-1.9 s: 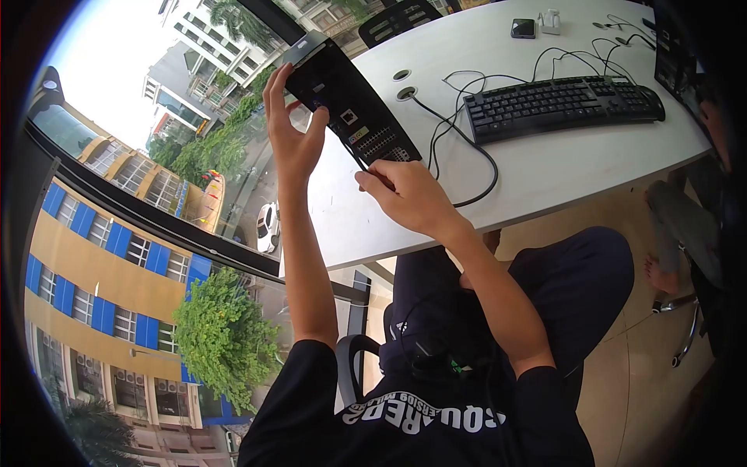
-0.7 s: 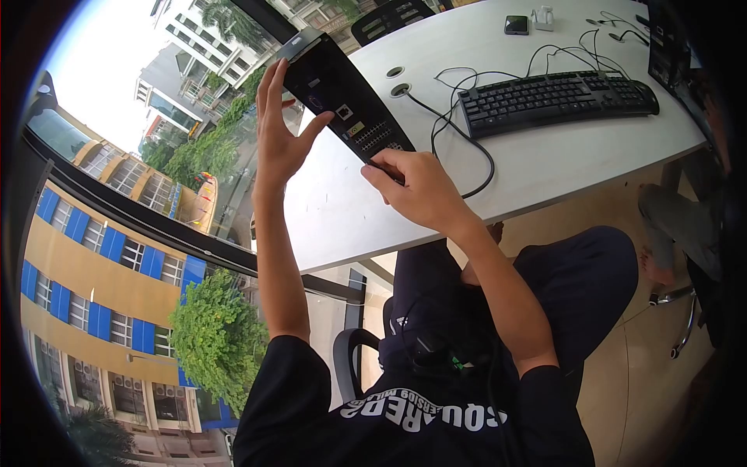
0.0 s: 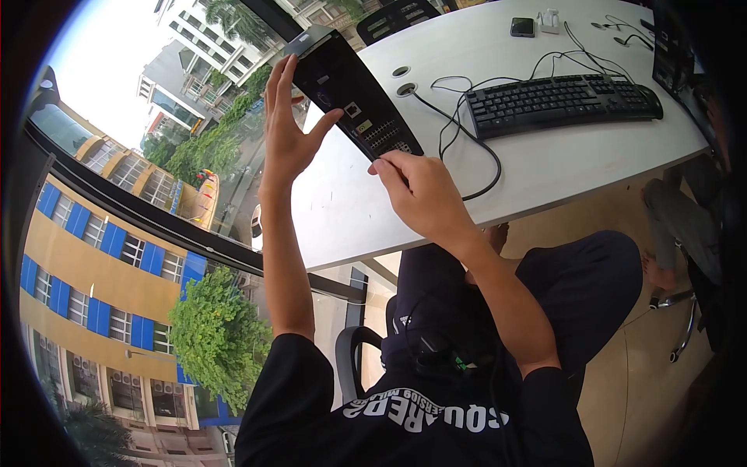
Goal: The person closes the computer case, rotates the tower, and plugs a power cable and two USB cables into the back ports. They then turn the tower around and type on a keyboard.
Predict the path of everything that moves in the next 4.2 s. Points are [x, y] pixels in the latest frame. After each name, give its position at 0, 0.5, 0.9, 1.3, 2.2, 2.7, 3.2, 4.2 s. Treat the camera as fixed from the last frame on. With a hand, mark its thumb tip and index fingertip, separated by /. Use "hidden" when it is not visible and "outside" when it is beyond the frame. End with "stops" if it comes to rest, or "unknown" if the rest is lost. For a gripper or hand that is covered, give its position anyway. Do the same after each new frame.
pair of black USB cables: [381, 163] [380, 165] [378, 164] [384, 166] [377, 169] [376, 173] [373, 171] [365, 169]
left hand: [341, 111]/[297, 56] [342, 111]/[297, 55] [341, 110]/[298, 54] [336, 113]/[298, 54] [340, 118]/[303, 53] [339, 117]/[309, 59] [340, 118]/[315, 62] [339, 118]/[314, 64]
right hand: [381, 164]/[381, 178] [378, 167]/[375, 174] [376, 170]/[374, 175] [380, 171]/[381, 178] [380, 179]/[380, 185] [376, 183]/[380, 185] [377, 183]/[384, 198] [365, 180]/[374, 193]

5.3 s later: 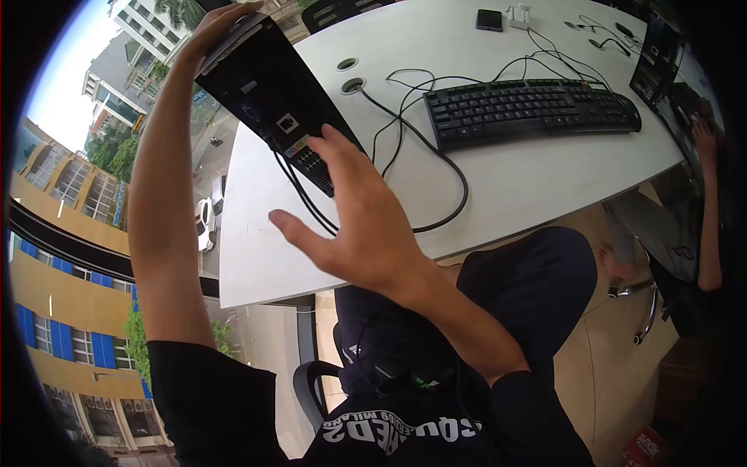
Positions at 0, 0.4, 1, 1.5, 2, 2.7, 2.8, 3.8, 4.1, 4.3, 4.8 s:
black computer tower: [280, 105] [279, 103] [276, 106] [260, 112] [253, 112] [254, 122] [252, 127] [242, 137] [240, 141] [236, 144] [226, 154]
left hand: [239, 11]/[251, 7] [246, 11]/[254, 19] [241, 14]/[233, 28] [198, 55]/[177, 79] [187, 68]/[175, 90] [185, 124]/[202, 112] [187, 124]/[204, 113] [160, 174]/[175, 156] [158, 203]/[175, 179] [153, 212]/[174, 189] [158, 217]/[194, 207]
right hand: [282, 217]/[322, 141] [286, 224]/[305, 154] [296, 214]/[328, 147] [303, 177]/[338, 126] [328, 167]/[348, 138] [298, 224]/[302, 161] [296, 228]/[310, 155] [303, 168]/[340, 87] [302, 150]/[337, 73] [301, 142]/[330, 71] [281, 181]/[308, 112]

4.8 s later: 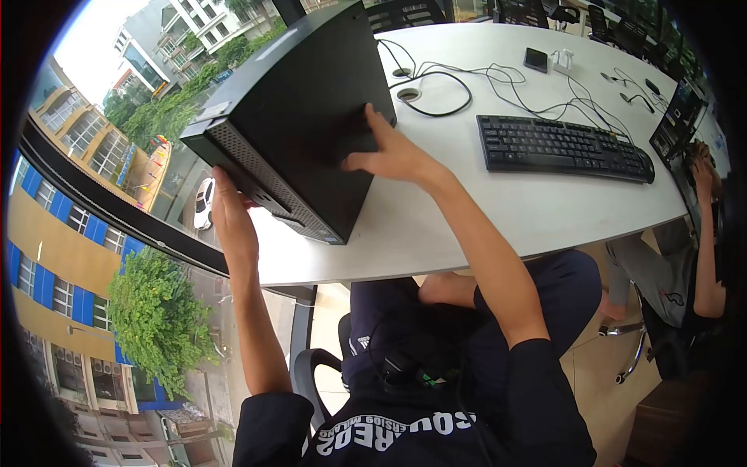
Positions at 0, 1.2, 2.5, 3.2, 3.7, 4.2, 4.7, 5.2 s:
black computer tower: [298, 126] [330, 117] [339, 115] stops
black keyboard: [567, 148] [567, 148] [559, 152] [530, 165] [534, 168] stops
left hand: [211, 171]/[247, 172] [276, 154]/[294, 134] [557, 186]/[527, 125] [523, 210]/[495, 145] [520, 208]/[494, 145] [520, 209]/[499, 147] stops
right hand: [345, 166]/[376, 108] [368, 202]/[379, 129] [571, 160]/[579, 145] [608, 191]/[620, 176] [651, 209]/[644, 216] [658, 208]/[650, 208] stops

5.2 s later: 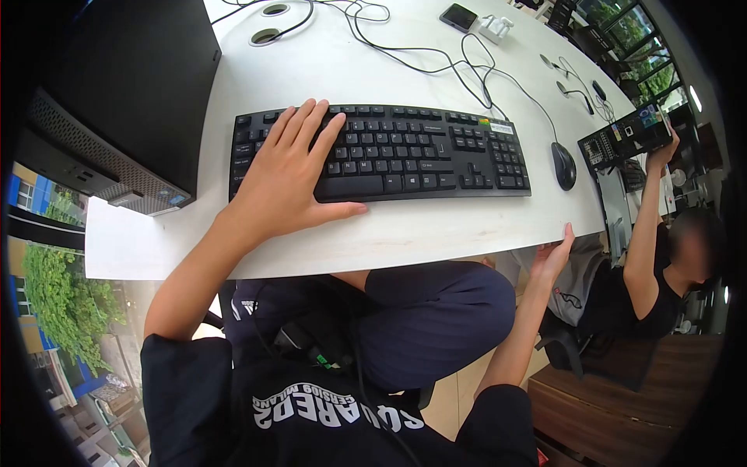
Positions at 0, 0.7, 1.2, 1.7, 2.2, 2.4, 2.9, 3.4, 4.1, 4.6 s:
left hand: [357, 205]/[341, 115] [327, 198]/[317, 163] [300, 170]/[284, 150] [309, 179]/[303, 158] [312, 185]/[306, 162] [314, 185]/[309, 163] [333, 197]/[335, 159] [317, 188]/[312, 163] [313, 188]/[310, 165] [332, 204]/[331, 159]
right hand: [571, 224]/[560, 219] [562, 225]/[541, 232] [385, 157]/[409, 133] [356, 211]/[362, 149] [350, 208]/[352, 155] [352, 206]/[354, 154] [352, 205]/[353, 132] [353, 203]/[345, 147] [350, 204]/[349, 146] [350, 206]/[351, 138]

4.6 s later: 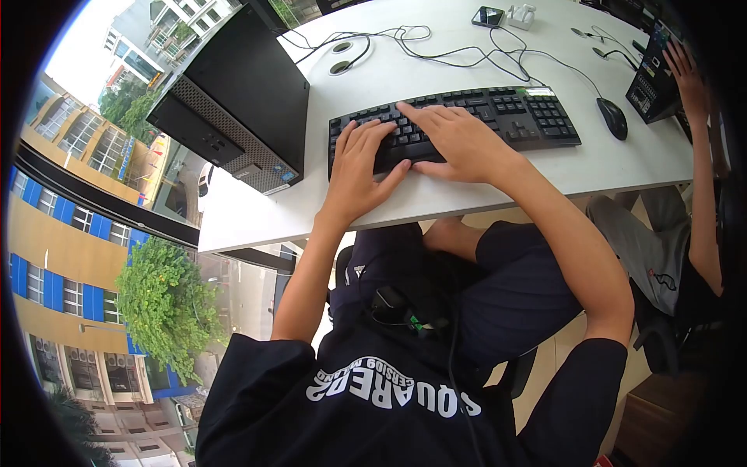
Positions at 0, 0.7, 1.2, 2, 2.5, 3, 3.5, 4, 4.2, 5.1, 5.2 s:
left hand: [403, 163]/[395, 128] [402, 159]/[398, 129] [383, 148]/[378, 126] [387, 150]/[374, 129] [389, 152]/[378, 144] [395, 155]/[389, 139] [395, 157]/[392, 140] [389, 154]/[387, 138] stops
right hand: [418, 164]/[409, 114] [420, 162]/[411, 109] [418, 166]/[410, 130] [418, 166]/[412, 129] [423, 167]/[421, 143] [421, 166]/[413, 142] [416, 167]/[408, 138] [418, 165]/[411, 128] [417, 167]/[412, 131] [415, 167]/[419, 142] [415, 168]/[419, 141]

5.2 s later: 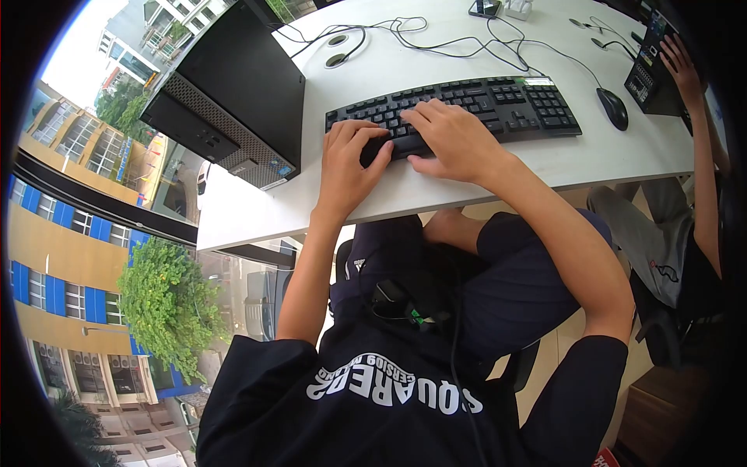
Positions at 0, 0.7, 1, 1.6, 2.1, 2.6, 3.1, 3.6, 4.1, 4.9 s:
right hand: [413, 159]/[417, 132] [415, 157]/[416, 112] [413, 154]/[413, 111] [415, 157]/[416, 126] [415, 159]/[420, 130] [410, 157]/[404, 121] [406, 157]/[411, 118] [404, 161]/[412, 127] [401, 158]/[409, 123] [405, 157]/[403, 121]

